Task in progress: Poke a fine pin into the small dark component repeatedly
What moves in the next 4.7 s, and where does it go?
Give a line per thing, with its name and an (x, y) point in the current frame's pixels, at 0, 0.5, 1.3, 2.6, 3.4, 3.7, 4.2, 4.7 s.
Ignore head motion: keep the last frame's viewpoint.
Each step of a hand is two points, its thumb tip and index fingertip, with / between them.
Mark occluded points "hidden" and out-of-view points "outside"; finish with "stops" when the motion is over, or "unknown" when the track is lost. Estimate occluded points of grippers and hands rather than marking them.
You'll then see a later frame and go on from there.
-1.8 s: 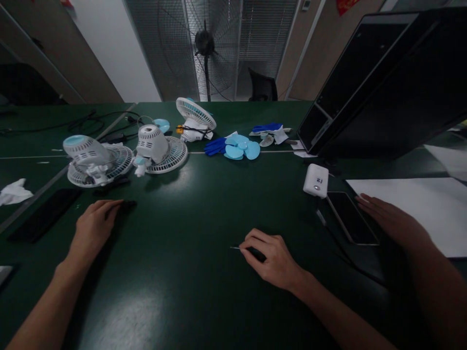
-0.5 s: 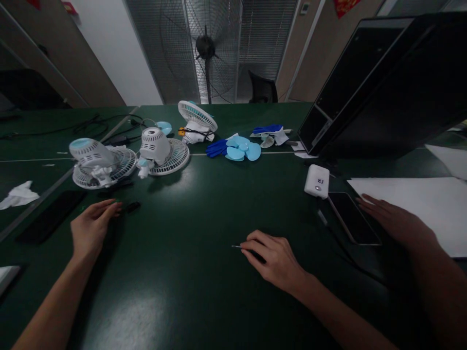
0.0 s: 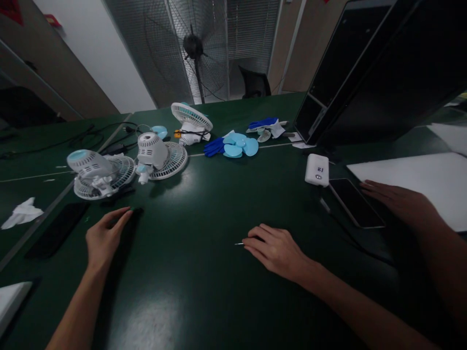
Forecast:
small dark component: (136, 212) (141, 212) (149, 212) (224, 244) (150, 211) stops

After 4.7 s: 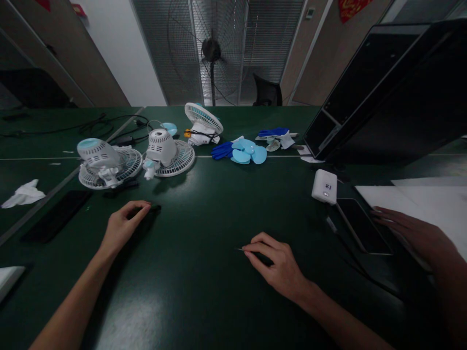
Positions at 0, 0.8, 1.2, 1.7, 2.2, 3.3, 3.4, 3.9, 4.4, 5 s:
small dark component: (155, 209) (155, 207) (155, 207) (157, 207) (160, 206) (229, 250) stops
left hand: (151, 207)/(150, 206) (150, 207)/(148, 208) (151, 207)/(150, 204) (153, 212)/(157, 205) (154, 216)/(160, 204) (227, 254)/(236, 240) (227, 255)/(235, 240) (231, 256)/(235, 251) (232, 258)/(234, 254) (232, 260)/(237, 251)

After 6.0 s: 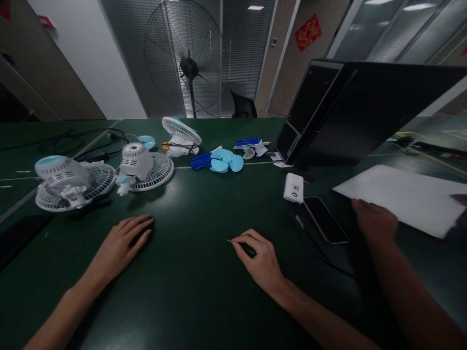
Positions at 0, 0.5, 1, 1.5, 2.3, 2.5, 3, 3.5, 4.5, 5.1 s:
fine pin tool with dark handle: (244, 247) (242, 246) (245, 248) (244, 248) (243, 247) (243, 247) (244, 247) (243, 247) (231, 263) (227, 257)
small dark component: (153, 223) (148, 226) (144, 230) (140, 233) (138, 239) (138, 238) (138, 239) (137, 239) (205, 261) (204, 259)
right hand: (237, 243)/(231, 242) (235, 245)/(232, 241) (236, 244)/(231, 243) (236, 244)/(231, 244) (235, 245)/(230, 245) (235, 245)/(230, 245) (235, 245)/(230, 244) (235, 245)/(230, 245) (226, 263)/(220, 263) (221, 258)/(215, 257)

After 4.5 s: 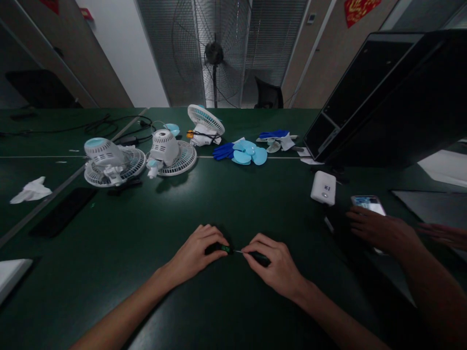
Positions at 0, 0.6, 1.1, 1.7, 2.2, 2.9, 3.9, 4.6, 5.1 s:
small dark component: (225, 249) (225, 247) (222, 246) (173, 214) (143, 204) (144, 204) (146, 203) (155, 206) (228, 251)
left hand: (226, 254)/(228, 248) (227, 257)/(228, 250) (224, 252)/(227, 246) (169, 216)/(169, 212) (138, 207)/(134, 203) (138, 206)/(135, 200) (144, 205)/(142, 201) (155, 208)/(154, 205) (230, 257)/(234, 250)

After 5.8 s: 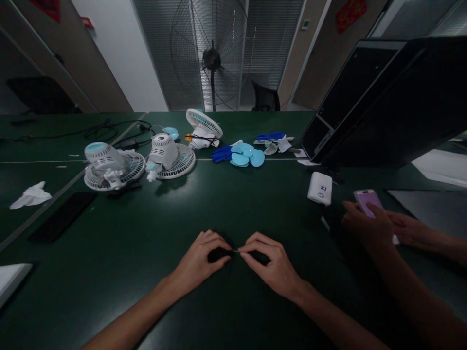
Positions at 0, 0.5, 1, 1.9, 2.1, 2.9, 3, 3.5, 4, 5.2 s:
small dark component: (225, 253) (181, 225) (166, 217) (167, 216) (167, 216) (168, 214) (168, 214) (210, 241) (230, 251) (161, 212)
left hand: (229, 258)/(232, 253) (179, 229)/(184, 224) (159, 226)/(156, 221) (155, 214)/(154, 207) (158, 216)/(157, 208) (166, 218)/(167, 213) (166, 217)/(167, 212) (209, 244)/(211, 239) (232, 257)/(232, 252) (162, 216)/(164, 210)
right hand: (244, 254)/(238, 254) (249, 250)/(244, 251) (250, 250)/(244, 251) (250, 251)/(244, 252) (250, 251)/(244, 252) (249, 252)/(243, 253) (249, 252)/(243, 253) (248, 255)/(242, 255) (249, 256)/(243, 256) (252, 248)/(246, 248)

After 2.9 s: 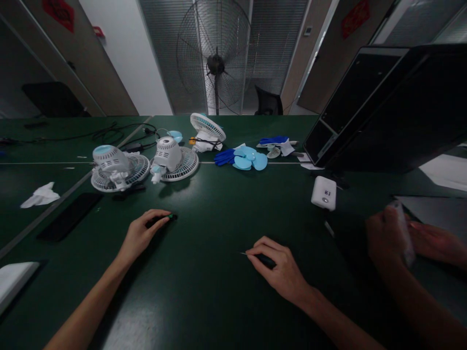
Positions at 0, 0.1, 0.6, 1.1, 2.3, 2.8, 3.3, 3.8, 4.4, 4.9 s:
small dark component: (171, 216) (171, 216) (212, 244) (232, 255) (165, 214) stops
left hand: (170, 220)/(170, 214) (170, 219)/(170, 214) (212, 247)/(214, 242) (234, 261)/(235, 255) (165, 218)/(168, 212) (155, 219)/(153, 216) (147, 211)/(146, 208) (158, 212)/(158, 207) (162, 216)/(163, 211) (162, 218)/(165, 210)

